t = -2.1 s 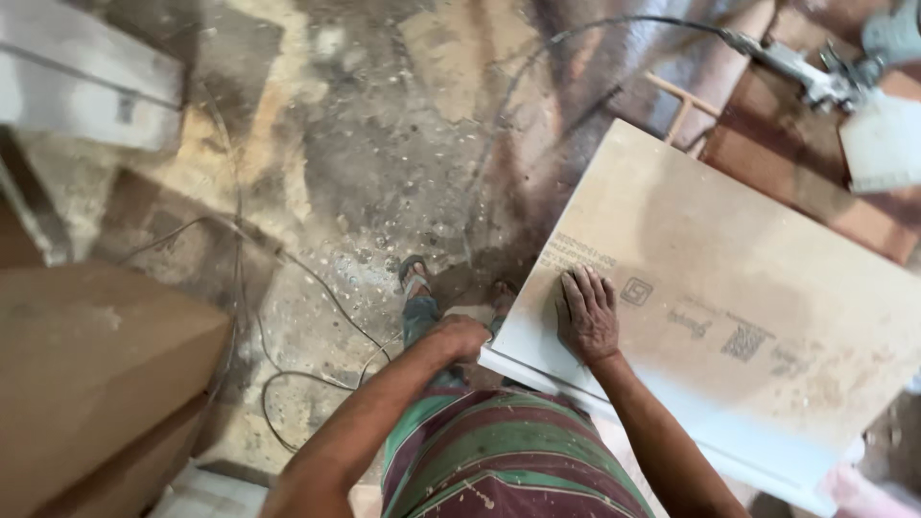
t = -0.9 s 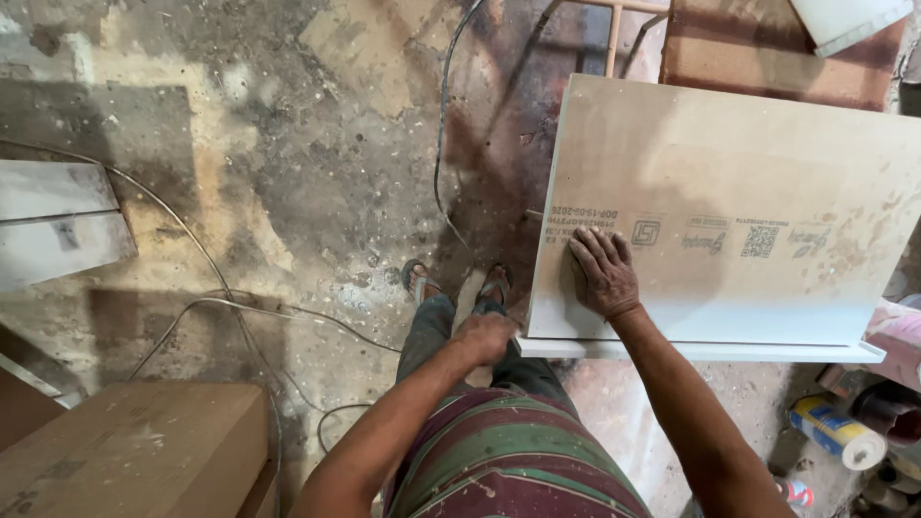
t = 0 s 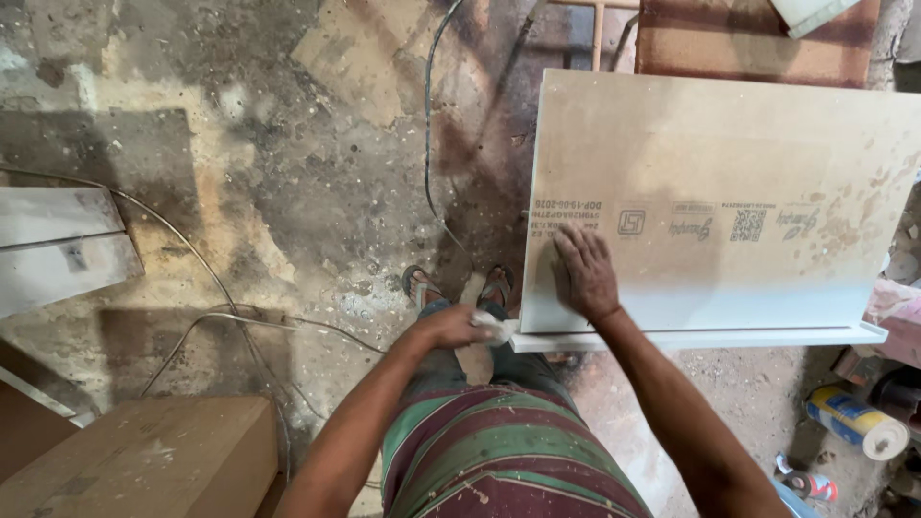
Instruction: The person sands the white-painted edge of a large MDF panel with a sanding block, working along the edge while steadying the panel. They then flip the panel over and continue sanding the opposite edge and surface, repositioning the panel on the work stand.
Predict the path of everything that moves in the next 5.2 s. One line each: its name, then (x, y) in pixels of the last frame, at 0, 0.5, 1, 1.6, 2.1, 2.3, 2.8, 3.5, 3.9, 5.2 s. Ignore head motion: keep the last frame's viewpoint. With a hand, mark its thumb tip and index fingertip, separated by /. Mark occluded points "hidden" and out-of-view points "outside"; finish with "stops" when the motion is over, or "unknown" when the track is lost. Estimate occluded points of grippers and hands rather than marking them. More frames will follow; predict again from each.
large MDF drawer panel with white-painted edge and interior: (712, 213) (712, 213) (712, 213) (712, 213) (712, 213) (712, 213) (712, 213) (710, 232) stops
small beige sanding pad: (491, 328) (512, 287) (549, 276) (579, 280) (518, 291) (502, 287) (493, 330) (495, 318) (494, 324) (493, 329)
left hand: (490, 333)/(494, 326) (498, 291)/(500, 279) (521, 312)/(522, 295) (493, 339)/(510, 329) (500, 333)/(497, 316) (516, 333)/(512, 306) (473, 334)/(502, 319) (492, 331)/(495, 320) stops
right hand: (558, 260)/(558, 237) (525, 295)/(525, 271) (549, 292)/(537, 281) (583, 296)/(574, 281) (540, 296)/(520, 297) (512, 301)/(491, 307) (579, 367)/(565, 364) (540, 311)/(528, 321) (545, 316)/(526, 322) (547, 315)/(530, 317)

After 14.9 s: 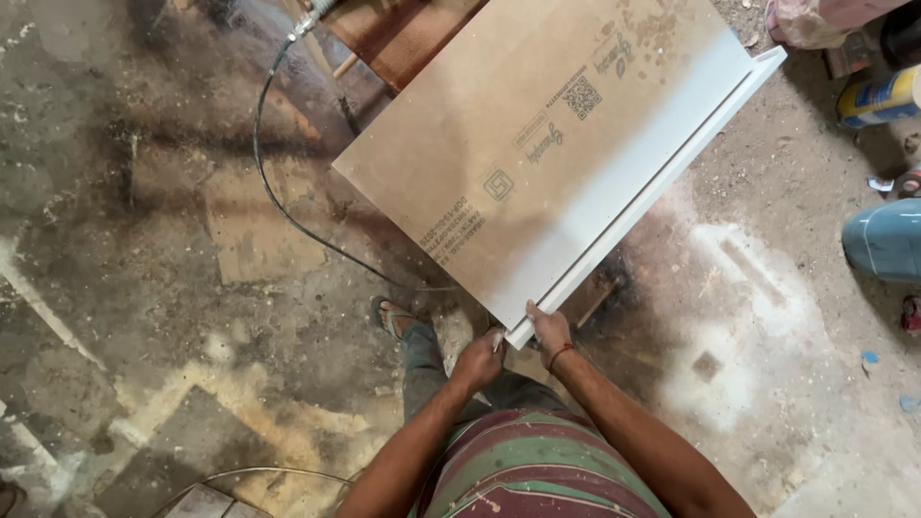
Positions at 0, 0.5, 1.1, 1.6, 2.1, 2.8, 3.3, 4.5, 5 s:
small beige sanding pad: (498, 341) (496, 334) (463, 330) (507, 341) (503, 335) (498, 350) (517, 362) (502, 327) (531, 316)
left hand: (503, 341)/(505, 335) (497, 349)/(506, 338) (472, 346)/(477, 334) (503, 349)/(512, 324) (504, 346)/(510, 332) (492, 354)/(493, 347) (517, 361)/(509, 320) (494, 327)/(495, 326) (518, 331)/(521, 343)
right hand: (527, 295)/(523, 314) (526, 293)/(527, 318) (529, 290)/(526, 308) (531, 290)/(531, 311) (531, 291)/(526, 310) (529, 289)/(535, 317) (530, 292)/(527, 313) (552, 330)/(545, 326) (542, 329)/(528, 321)

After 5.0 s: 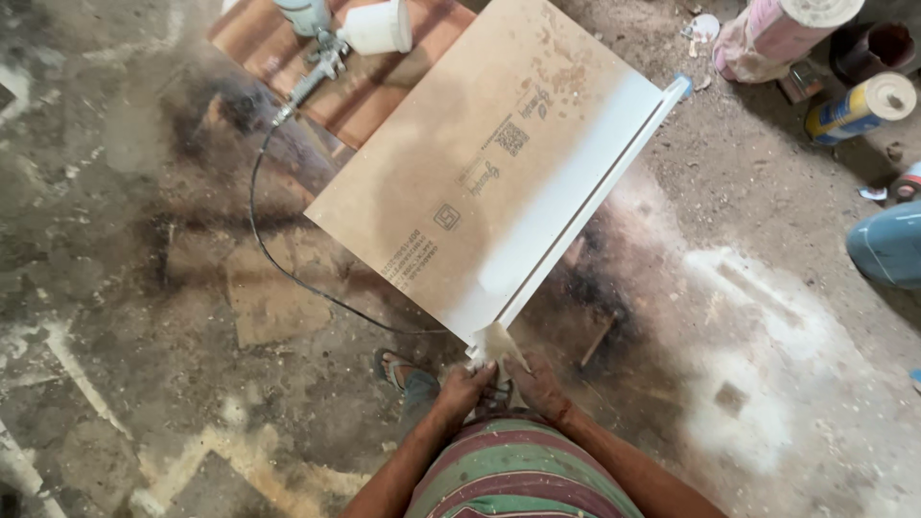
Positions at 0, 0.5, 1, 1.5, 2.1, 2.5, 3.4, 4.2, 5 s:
large MDF drawer panel with white-painted edge and interior: (492, 173) (492, 173) (492, 173) (492, 173) (496, 173) (486, 184) (494, 183) (482, 89) (549, 154)
small beige sanding pad: (499, 347) (596, 376) (590, 392) (638, 313) (689, 137) (659, 55) (590, 60) hidden outside
left hand: (491, 364)/(496, 376) (435, 372)/(442, 373) (427, 350)/(431, 356) (408, 324)/(416, 327) (402, 319)/(405, 336) (400, 307)/(413, 323) (385, 329)/(401, 340) (299, 315)/(289, 288) (334, 301)/(326, 285)
right hand: (506, 355)/(496, 352) (587, 370)/(592, 367) (585, 397)/(588, 387) (639, 317)/(630, 317) (692, 148)/(672, 158) (653, 61)/(641, 84) (582, 56)/(594, 76) outside outside

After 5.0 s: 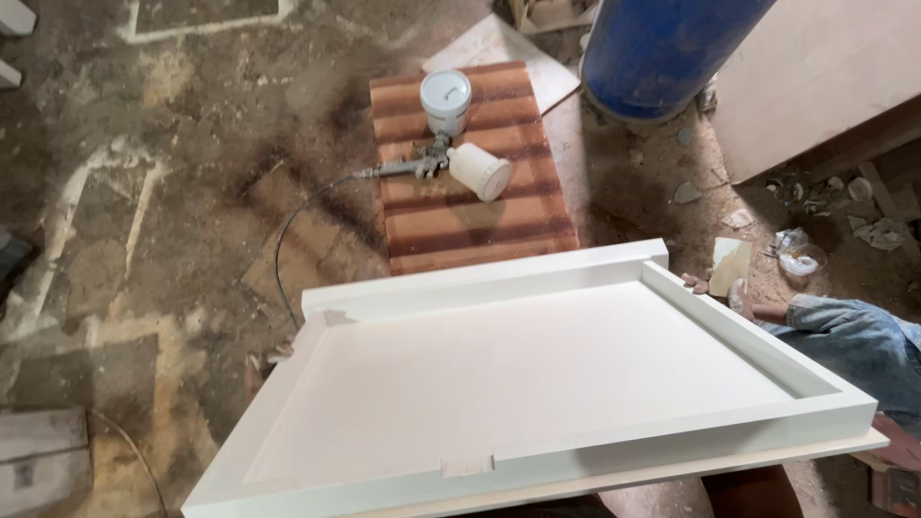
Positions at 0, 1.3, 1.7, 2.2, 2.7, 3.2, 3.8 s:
large MDF drawer panel with white-painted edge and interior: (511, 386) (520, 405) (499, 350) (502, 367) (502, 367) (486, 366) (481, 368)
small beige sanding pad: (730, 266) (709, 301) (691, 287) (684, 312) (681, 313) (644, 318) (579, 306)
left hand: (250, 351)/(272, 326) (304, 405)/(296, 409) (324, 383)/(314, 383) (341, 391)/(330, 382) (344, 392)/(334, 393) (346, 384)/(331, 392) (335, 404)/(308, 409)
right hand: (752, 228)/(734, 239) (715, 313)/(716, 334) (691, 300)/(685, 322) (683, 314)/(673, 328) (681, 315)/(671, 333) (658, 319)/(660, 333) (580, 312)/(576, 303)

